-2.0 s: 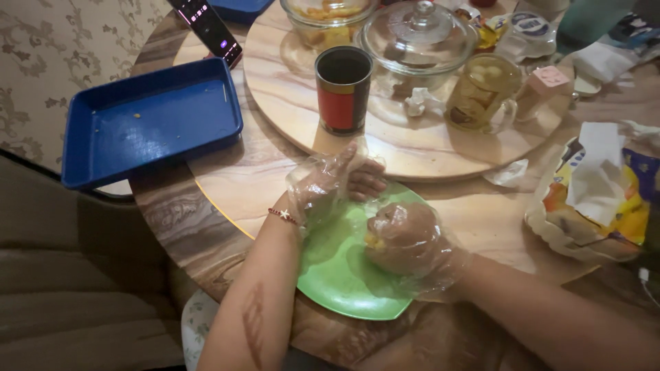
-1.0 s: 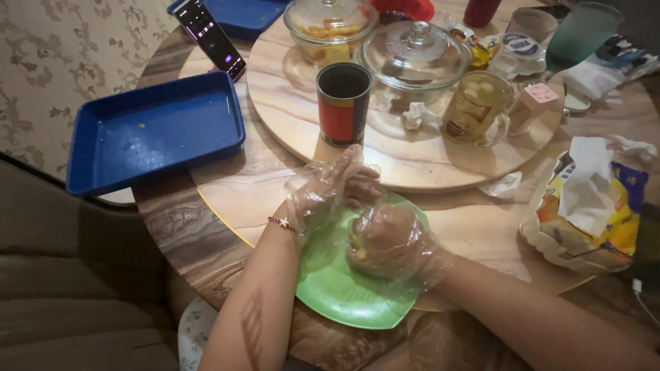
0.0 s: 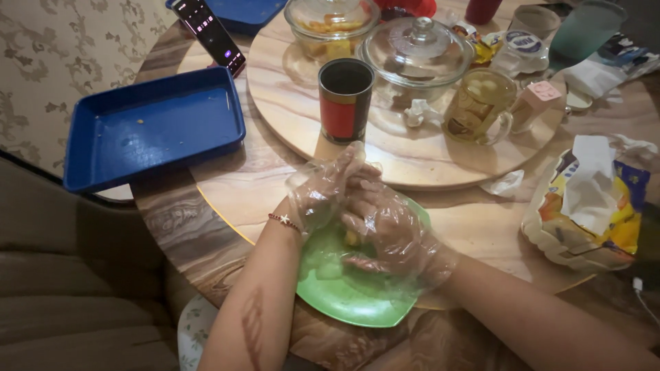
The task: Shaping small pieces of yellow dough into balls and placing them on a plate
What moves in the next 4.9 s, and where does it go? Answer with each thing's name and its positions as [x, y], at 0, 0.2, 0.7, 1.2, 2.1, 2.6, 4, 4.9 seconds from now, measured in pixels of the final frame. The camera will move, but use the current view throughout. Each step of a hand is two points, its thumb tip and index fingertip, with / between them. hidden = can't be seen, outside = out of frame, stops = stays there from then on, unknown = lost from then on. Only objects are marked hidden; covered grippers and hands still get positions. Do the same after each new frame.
yellow dough piece: [352, 237] [359, 243] [365, 251] [383, 229] hidden hidden [369, 240] [371, 238]
left hand: [352, 150]/[381, 171] [351, 146]/[382, 175] [351, 146]/[381, 173] [350, 150]/[376, 174] [355, 147]/[382, 178] [355, 145]/[383, 178] [355, 145]/[383, 178] [368, 164]/[383, 178]
right hand: [330, 255]/[327, 211] [338, 259]/[334, 214] [363, 248]/[353, 227] [388, 217]/[382, 188] [362, 242]/[355, 224] [361, 248]/[361, 233] [364, 238]/[374, 235] [359, 238]/[372, 232]

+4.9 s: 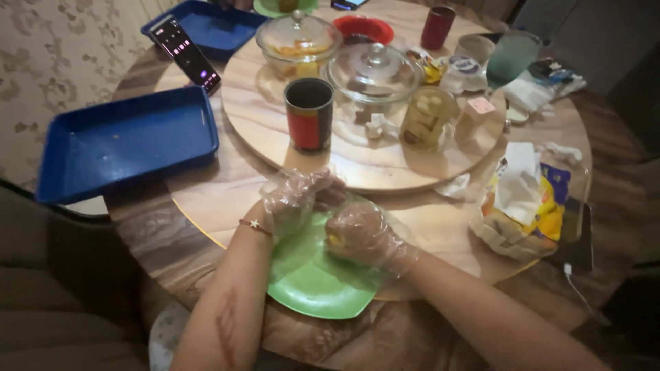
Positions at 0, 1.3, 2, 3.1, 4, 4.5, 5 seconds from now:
yellow dough piece: [334, 239] [363, 217] [369, 216] [374, 214] stops
left hand: [330, 172]/[346, 185] [354, 215]/[356, 205] [356, 211]/[354, 207] [377, 215]/[369, 209] [362, 191]/[358, 181] [368, 184]/[361, 179] [363, 193]/[358, 188]
right hand: [324, 240]/[335, 234] [363, 192]/[359, 201] [367, 183]/[362, 201] [380, 183]/[373, 195] [393, 177]/[386, 193] stops

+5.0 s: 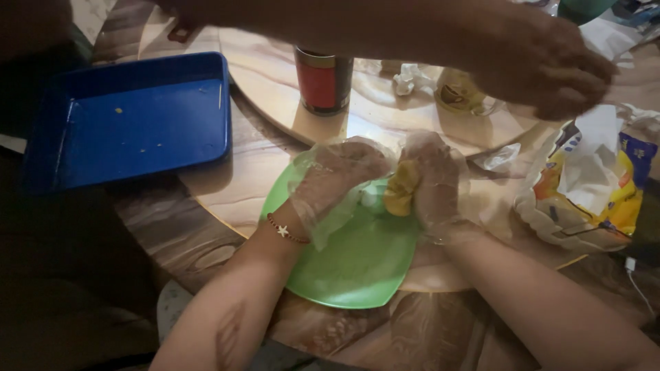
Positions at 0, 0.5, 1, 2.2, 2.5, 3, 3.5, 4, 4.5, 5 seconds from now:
yellow dough piece: [401, 188] [399, 190] [399, 187] [403, 179] [412, 180] [419, 180] [381, 194] [399, 201] [357, 229] hidden
left hand: [387, 165]/[381, 157] [354, 164]/[375, 155] [385, 180]/[375, 171] [390, 179]/[388, 173] [411, 190]/[403, 177] [393, 179]/[394, 176] [366, 156]/[368, 155] [384, 196]/[376, 184] [312, 118]/[315, 114] [307, 105]/[311, 108]
right hand: [430, 140]/[415, 159] [415, 144]/[408, 160] [422, 147]/[411, 156] [422, 135]/[407, 143] [437, 126]/[430, 139] [453, 137]/[443, 151] [413, 149]/[391, 160] [405, 152]/[406, 154] [345, 213]/[342, 203] [337, 211]/[374, 220]

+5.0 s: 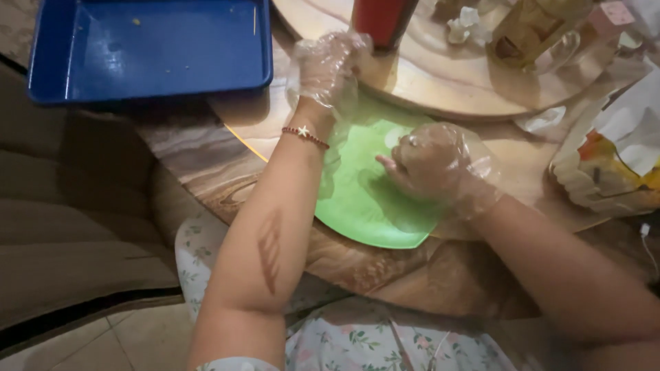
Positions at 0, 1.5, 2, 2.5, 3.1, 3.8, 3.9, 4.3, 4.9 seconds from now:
yellow dough piece: hidden [434, 129] hidden hidden [447, 126] [420, 148] [417, 151] [405, 162] [425, 142]
left hand: [347, 46]/[351, 50] [338, 56]/[342, 53] [327, 71]/[334, 62] [339, 58]/[345, 58] [359, 69]/[353, 64] [379, 75]/[368, 71] [377, 73]/[368, 71] [372, 65]/[366, 69] [377, 67]/[364, 70]
right hand: [377, 158]/[413, 172] [412, 116]/[412, 121] [418, 149]/[427, 151] [391, 154]/[404, 156] [418, 118]/[420, 128] [387, 191]/[383, 153] [380, 181]/[383, 157] [388, 154]/[390, 143] [407, 159]/[413, 124]

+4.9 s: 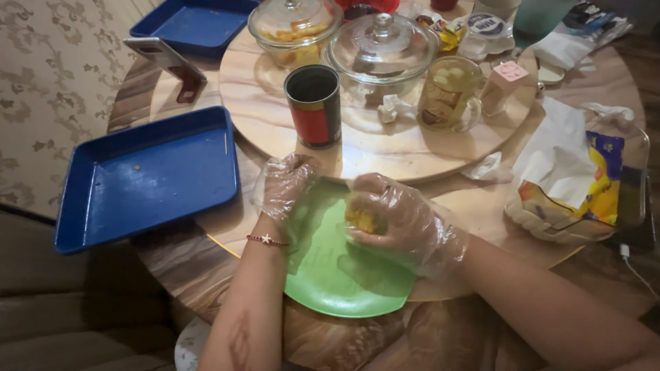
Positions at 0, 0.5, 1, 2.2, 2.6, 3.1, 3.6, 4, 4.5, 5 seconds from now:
yellow dough piece: [362, 220] [368, 239] [363, 243] hidden [364, 241] [355, 235] [363, 235] [354, 237] stops
left hand: [320, 160]/[314, 162] [320, 168]/[314, 160] [319, 161]/[314, 159] [316, 162]/[317, 161] [316, 161]/[314, 159] [317, 158]/[314, 156] [314, 171]/[314, 160] [316, 174]/[313, 162] [318, 157]/[316, 158] [314, 156]/[312, 156]
right hand: [350, 237]/[348, 207] [357, 238]/[360, 225] [350, 241]/[364, 235] [367, 250]/[373, 256] [357, 241]/[345, 235] [344, 238]/[345, 222] [369, 252]/[357, 209] [360, 239]/[362, 224] [349, 230]/[357, 223] [345, 226]/[361, 226]

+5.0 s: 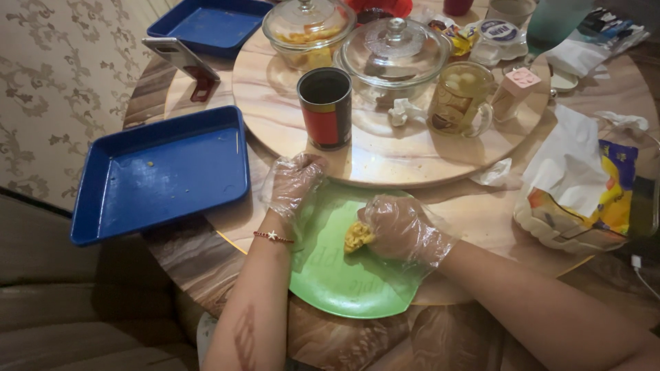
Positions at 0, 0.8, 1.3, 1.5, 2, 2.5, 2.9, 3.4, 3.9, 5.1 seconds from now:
left hand: [325, 157]/[323, 157] [328, 177]/[325, 167] [326, 158]/[323, 156] [326, 157]/[322, 156] [326, 158]/[323, 156] [327, 160]/[323, 158] [329, 161]/[326, 160] [327, 158]/[325, 161] stops
right hand: [353, 227]/[370, 227] [350, 221]/[376, 228] [349, 220]/[373, 227] [348, 220]/[372, 227] [351, 219]/[372, 226] [352, 218]/[372, 227] [353, 223]/[370, 228] [363, 239]/[367, 223] stops

